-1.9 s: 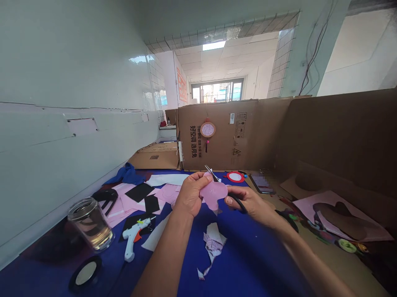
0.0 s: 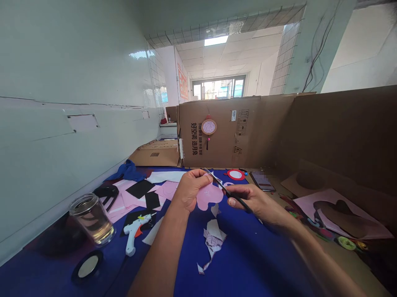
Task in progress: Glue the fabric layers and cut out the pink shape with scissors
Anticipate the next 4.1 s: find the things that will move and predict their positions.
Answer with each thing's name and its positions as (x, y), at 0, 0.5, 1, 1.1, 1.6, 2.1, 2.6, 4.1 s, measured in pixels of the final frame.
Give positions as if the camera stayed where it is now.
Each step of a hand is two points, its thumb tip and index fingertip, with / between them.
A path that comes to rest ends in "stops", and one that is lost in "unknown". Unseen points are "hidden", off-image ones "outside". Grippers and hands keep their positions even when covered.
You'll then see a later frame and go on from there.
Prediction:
left hand: (216, 176)/(210, 179) (217, 176)/(211, 178) (218, 178)/(212, 180) (219, 179)/(213, 180) (219, 180)/(213, 181) (222, 182)/(213, 182) (221, 178)/(216, 179) (224, 180)/(218, 182)

